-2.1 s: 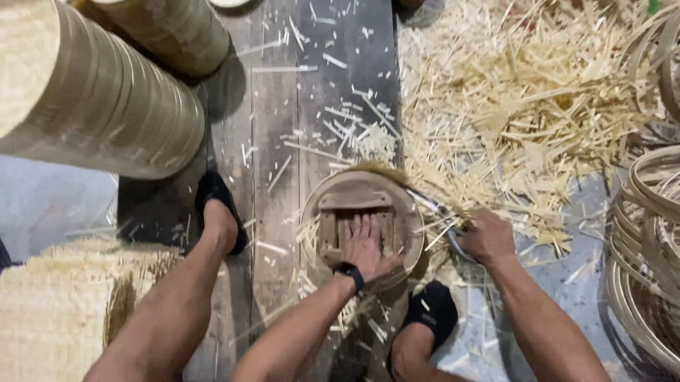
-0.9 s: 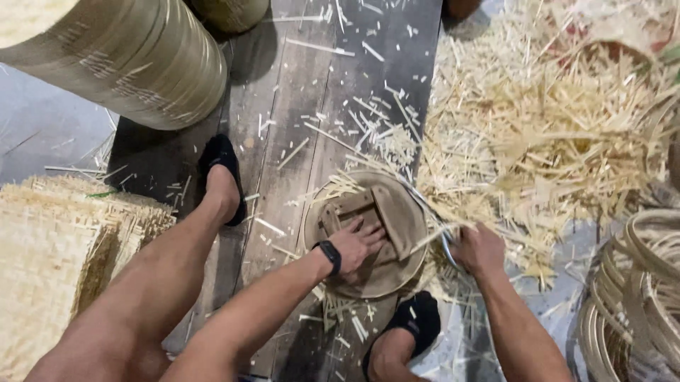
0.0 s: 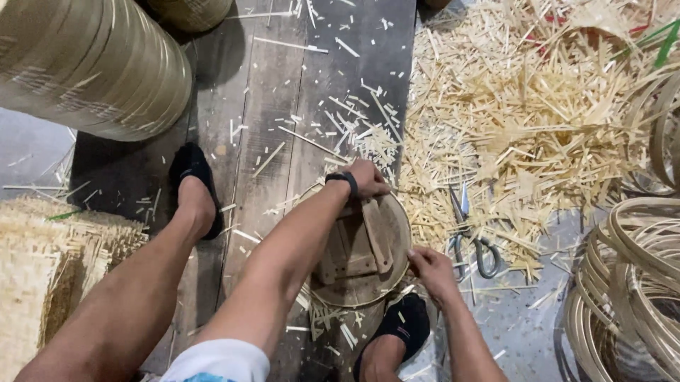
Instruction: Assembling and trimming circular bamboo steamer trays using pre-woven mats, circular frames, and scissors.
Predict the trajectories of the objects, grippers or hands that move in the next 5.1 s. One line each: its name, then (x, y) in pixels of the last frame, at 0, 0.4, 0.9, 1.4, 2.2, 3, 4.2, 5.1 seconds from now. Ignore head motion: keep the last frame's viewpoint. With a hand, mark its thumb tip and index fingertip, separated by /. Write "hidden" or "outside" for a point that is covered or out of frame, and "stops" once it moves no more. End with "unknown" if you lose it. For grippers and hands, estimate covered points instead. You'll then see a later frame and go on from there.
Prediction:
round wooden mold: (356, 244) (356, 244) (352, 230) (347, 228) (387, 292) (324, 240) stops
round bamboo tray: (354, 245) (342, 247) (347, 235) (343, 234) (254, 220) (325, 221) outside outside
left hand: (386, 187)/(381, 184) (362, 175)/(353, 179) (295, 210)/(290, 211) (313, 266)/(307, 263) (228, 143)/(242, 134) (359, 286)/(375, 261) (38, 92)/outside (12, 266)/(17, 261)
right hand: (414, 253)/(418, 249) (397, 258)/(397, 261) (406, 252)/(408, 250) (395, 264)/(404, 266) (430, 232)/(403, 214) (385, 287)/(383, 286) unknown

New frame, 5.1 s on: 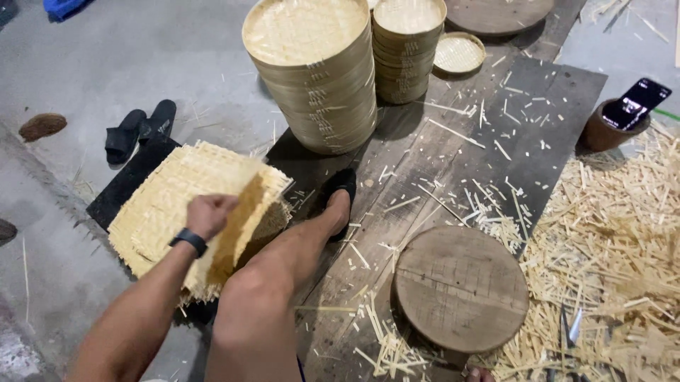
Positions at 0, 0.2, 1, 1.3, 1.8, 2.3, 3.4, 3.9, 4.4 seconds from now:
woven bamboo mat: (221, 221) (138, 148) (461, 294) (458, 291) (493, 311) (464, 276) (465, 287) stops
thin bamboo hoop: hidden hidden hidden hidden hidden hidden outside (534, 286) (498, 292)
left hand: (227, 197)/(228, 196) (128, 155)/(125, 158) (399, 252)/(390, 259) (397, 253)/(385, 254) (451, 339)/(455, 335) (427, 282)/(429, 242) (443, 337)/(461, 285) (434, 219)/(441, 236) (419, 224)/(424, 242)

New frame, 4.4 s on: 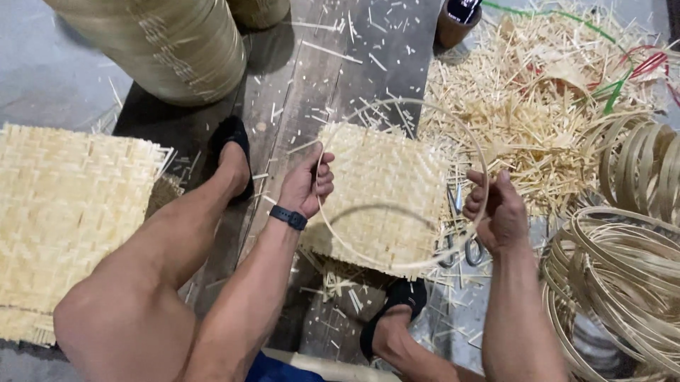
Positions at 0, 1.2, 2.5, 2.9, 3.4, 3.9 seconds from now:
woven bamboo mat: (377, 199) (377, 199) (394, 170) (385, 181) (382, 191) (378, 196)
thin bamboo hoop: (402, 184) (374, 188) (392, 179) (382, 187) (380, 196) (376, 200)
left hand: (320, 147)/(330, 162) (315, 181)/(312, 176) (392, 124)/(388, 126) (393, 129)/(384, 139) (382, 131)/(377, 140) (338, 140)/(335, 144)
right hand: (505, 171)/(475, 183) (428, 202)/(434, 199) (351, 216)/(359, 187) (402, 131)/(398, 142) (430, 163)/(424, 175) (446, 172)/(438, 178)

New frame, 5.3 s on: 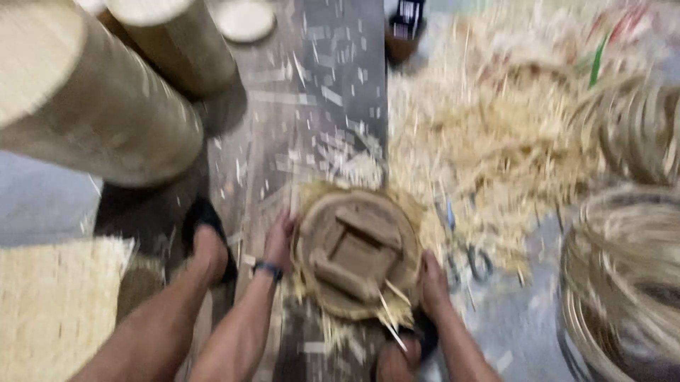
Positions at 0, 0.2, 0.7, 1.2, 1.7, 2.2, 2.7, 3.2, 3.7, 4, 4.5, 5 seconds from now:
metal scissors: (457, 244) (459, 242) (455, 275) (430, 266) (427, 247) (411, 241) (413, 259) (413, 233) (422, 247) (403, 227) (411, 237) (407, 233)
round wooden mold: (356, 253) (360, 249) (346, 249) (347, 254) (347, 249) (348, 252) (345, 255) (346, 256) (349, 266) (352, 261) (348, 261) (341, 259)
woven bamboo mat: (356, 255) (360, 251) (348, 251) (350, 258) (350, 254) (348, 257) (345, 257) (346, 256) (349, 266) (352, 261) (348, 261) (341, 259)
thin bamboo hoop: (356, 255) (360, 251) (346, 252) (347, 256) (347, 251) (348, 254) (345, 257) (346, 256) (349, 266) (352, 261) (348, 261) (341, 259)
left hand: (287, 204)/(293, 207) (340, 218)/(309, 205) (381, 253)/(355, 218) (378, 269)/(366, 227) (373, 279)/(377, 234) (359, 286)/(379, 245) (389, 264)/(355, 228) (386, 276)/(356, 235) (373, 300)/(363, 250) (367, 304)/(366, 253) (347, 284)/(367, 261) (383, 275)/(350, 228)
right hand: (427, 246)/(419, 259) (451, 264)/(471, 254) (439, 287)/(451, 286) (432, 274)/(446, 270) (425, 256)/(445, 254) (419, 248)/(439, 238) (416, 265)/(431, 254) (418, 255)/(433, 242) (432, 254)/(442, 250) (417, 246)/(433, 238) (429, 246)/(439, 246) (423, 248)/(435, 240)

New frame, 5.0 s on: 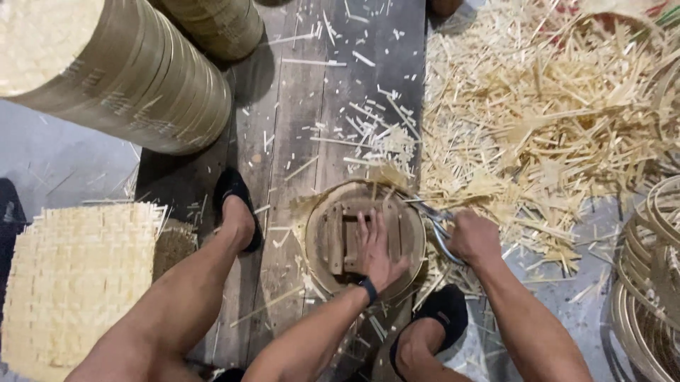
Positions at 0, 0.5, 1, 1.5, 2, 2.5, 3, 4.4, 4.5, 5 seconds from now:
metal scissors: (436, 218) (445, 232) (448, 228) (460, 232) (451, 226) (438, 214) (435, 213) (487, 239) (486, 248) (486, 248)
round wooden mold: (363, 240) (366, 245) (366, 232) (375, 227) (377, 235) (380, 238) (380, 240) (387, 238) stops
woven bamboo mat: (363, 240) (366, 245) (365, 232) (373, 227) (376, 234) (378, 238) (379, 240) (382, 235) (382, 241) (378, 245)
thin bamboo hoop: (363, 240) (366, 245) (365, 232) (373, 227) (376, 234) (378, 238) (379, 240) (382, 235) (382, 241) (378, 245)
left hand: (407, 259)/(375, 210) (388, 279)/(389, 224) (397, 270)/(386, 222) (412, 263)/(386, 221) (402, 277)/(393, 230) (385, 287)/(396, 241) (365, 291)/(393, 252) (393, 182)/(395, 178) (404, 179)/(402, 177) (403, 179)/(397, 180)
right hand: (452, 234)/(466, 226) (449, 243)/(467, 233) (454, 242)/(472, 243) (467, 239)/(476, 234) (460, 238)/(475, 231) (455, 230)/(474, 224) (447, 229)/(462, 226) (489, 263)/(510, 254) (469, 258)/(481, 250) (432, 250)/(432, 251)

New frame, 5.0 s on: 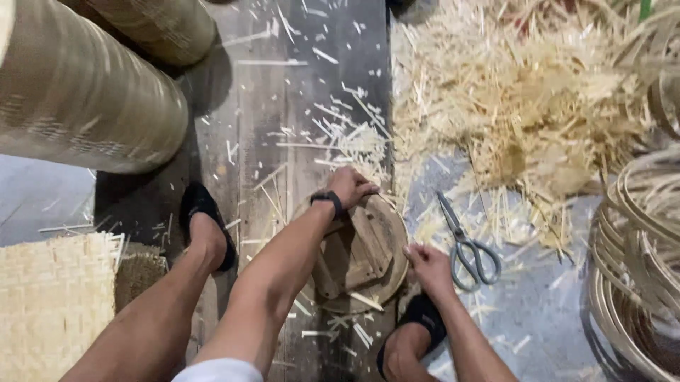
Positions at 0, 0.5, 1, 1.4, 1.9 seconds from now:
round wooden mold: (352, 253) (341, 243) (344, 242) (330, 246) (401, 298)
woven bamboo mat: (352, 253) (348, 240) (352, 236) (342, 241) (349, 207)
thin bamboo hoop: (352, 253) (348, 240) (352, 236) (342, 241) (349, 207)
left hand: (371, 184)/(365, 185) (299, 212)/(296, 210) (318, 289)/(308, 288) (310, 274)/(297, 269) (299, 223)/(302, 211)
right hand: (406, 252)/(407, 253) (407, 257)/(408, 256) (404, 267)/(405, 272) (378, 251)/(397, 227) (467, 257)/(435, 238)

